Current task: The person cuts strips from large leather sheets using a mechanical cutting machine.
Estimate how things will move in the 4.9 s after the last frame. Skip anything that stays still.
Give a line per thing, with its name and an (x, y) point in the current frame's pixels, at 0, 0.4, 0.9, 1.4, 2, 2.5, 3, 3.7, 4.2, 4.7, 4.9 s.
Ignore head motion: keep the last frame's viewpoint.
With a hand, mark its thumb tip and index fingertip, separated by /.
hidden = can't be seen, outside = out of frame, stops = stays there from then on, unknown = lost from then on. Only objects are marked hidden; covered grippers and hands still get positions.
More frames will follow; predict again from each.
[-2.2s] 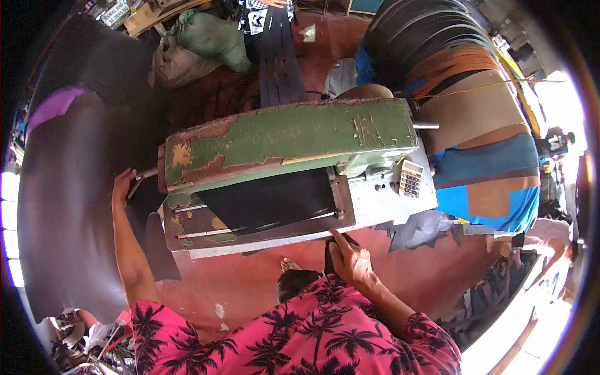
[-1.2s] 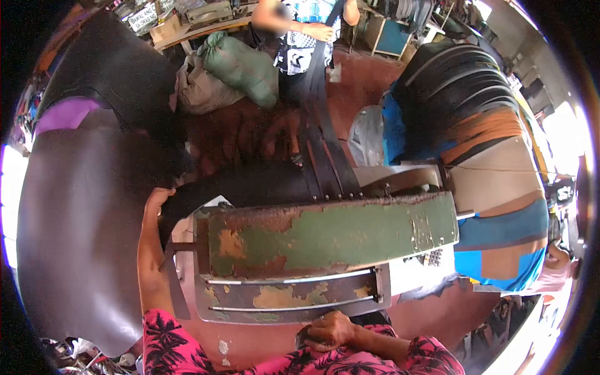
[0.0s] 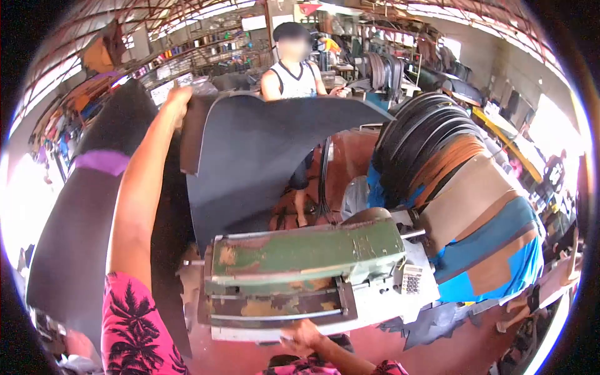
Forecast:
large black leather sheet: (248, 155) (261, 294) (298, 357) (304, 340) (288, 369) outside (268, 374) (266, 350) (268, 353) (270, 345) (272, 342)
left hand: (190, 89)/(192, 92) (135, 255)/(140, 240) outside outside outside/(201, 370) outside outside/(186, 374) outside/(180, 364) outside/(187, 366) stops
right hand: (281, 339)/(285, 336) (377, 294)/(351, 291) outside (382, 365)/(387, 351) outside outside outside (335, 362)/(348, 342) stops

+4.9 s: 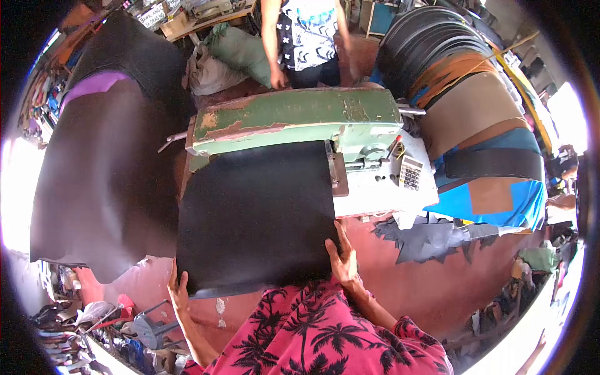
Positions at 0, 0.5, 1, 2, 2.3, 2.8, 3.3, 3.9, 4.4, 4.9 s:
large black leather sheet: (257, 217) (258, 213) (256, 214) (256, 198) (255, 200) (253, 203) (253, 201) (252, 200) (254, 207) (254, 210)
left hand: (184, 272)/(175, 260) (185, 272)/(178, 264) (186, 266)/(177, 255) (184, 226)/(170, 221) (197, 240)/(196, 233) (190, 259)/(181, 250) (186, 233)/(177, 222) (183, 236)/(179, 227) (183, 246)/(180, 239) (183, 250)/(178, 243)
right hand: (329, 242)/(337, 224) (329, 240)/(336, 221) (329, 232)/(336, 213) (321, 191)/(326, 175) (323, 190)/(328, 171) stops

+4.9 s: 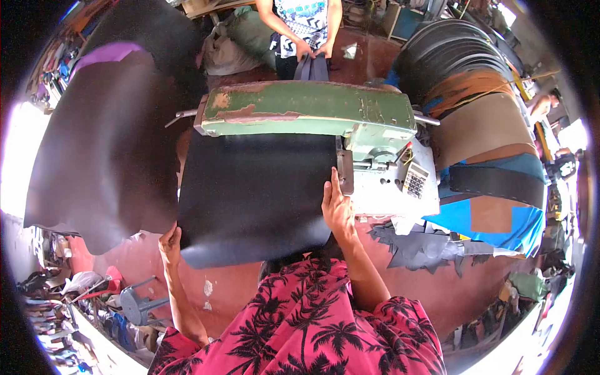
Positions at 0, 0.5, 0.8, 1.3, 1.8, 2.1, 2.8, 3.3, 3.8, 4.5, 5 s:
large black leather sheet: (256, 197) (257, 195) (255, 194) (256, 191) (259, 176) (259, 164) (273, 152) (199, 151) (198, 156) (238, 99) (241, 90)
left hand: (179, 229)/(175, 221) (177, 223)/(174, 216) (174, 218)/(170, 210) (176, 213)/(170, 204) (179, 188)/(173, 179) (181, 175)/(176, 168) (188, 142)/(186, 137) (193, 126)/(196, 124) (191, 126)/(190, 123) (204, 103)/(204, 107) (200, 82)/(200, 89)
right hand: (328, 184)/(336, 167) (328, 183)/(337, 166) (328, 184)/(337, 167) (327, 185)/(337, 168) (328, 185)/(337, 168) (328, 186)/(336, 170) (337, 208)/(340, 190) (331, 209)/(331, 204) (308, 198)/(311, 199) (259, 183)/(261, 181) (255, 181)/(262, 176)

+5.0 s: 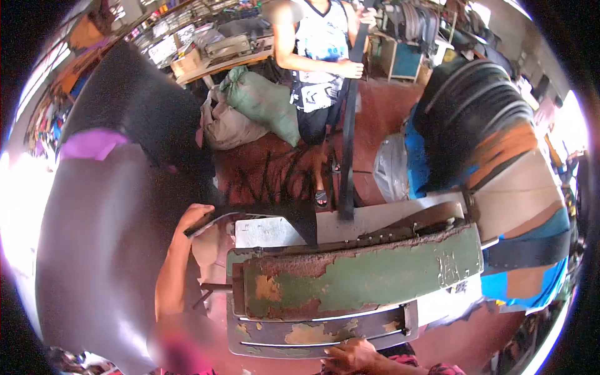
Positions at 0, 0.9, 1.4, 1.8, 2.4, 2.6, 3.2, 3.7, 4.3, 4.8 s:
large black leather sheet: (267, 212) hidden outside (369, 374) outside outside outside outside outside outside
right hand: (326, 362)/(330, 351) (397, 334)/(369, 344) outside outside/(417, 373) outside outside outside outside outside/(403, 359) outside/(403, 361)

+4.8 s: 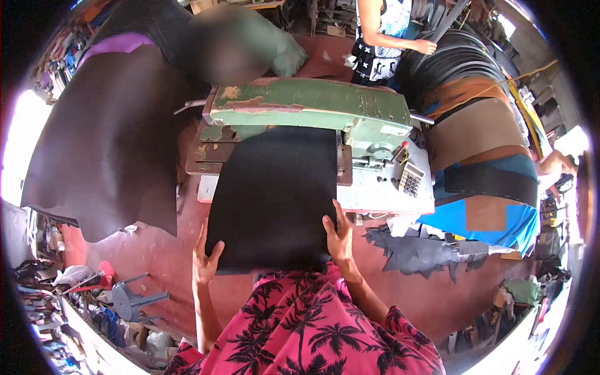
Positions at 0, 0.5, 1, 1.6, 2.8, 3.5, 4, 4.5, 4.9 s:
large black leather sheet: (274, 202) (276, 196) (277, 195) (278, 191) (278, 184) (278, 185) stops
left hand: (223, 242)/(206, 219) (223, 242)/(207, 220) (226, 238)/(210, 217) (229, 229)/(213, 208) (220, 225)/(216, 214) (216, 227)/(214, 218) stops
right hand: (325, 217)/(335, 201) (326, 216)/(335, 200) (327, 212)/(334, 199) (326, 201)/(334, 187) (327, 179)/(336, 162) stops

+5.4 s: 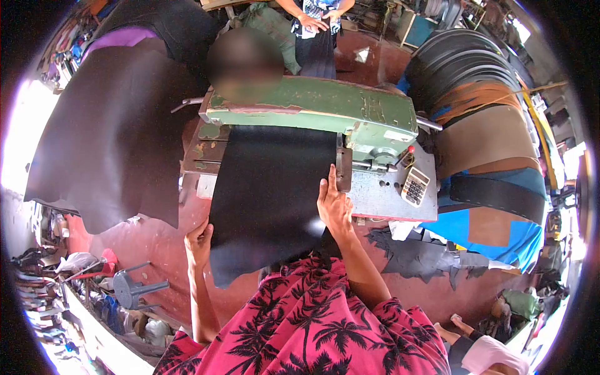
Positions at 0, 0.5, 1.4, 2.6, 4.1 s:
large black leather sheet: (274, 195) (273, 189) (272, 155) (244, 140) (266, 108)
left hand: (211, 226)/(207, 218) (212, 226)/(207, 218) (222, 171)/(217, 162) (234, 142)/(229, 139) (261, 83)/(252, 88)
right hand: (323, 182)/(335, 164) (323, 183)/(336, 165) (324, 183)/(336, 165) (297, 187)/(298, 169) (252, 159)/(252, 144)

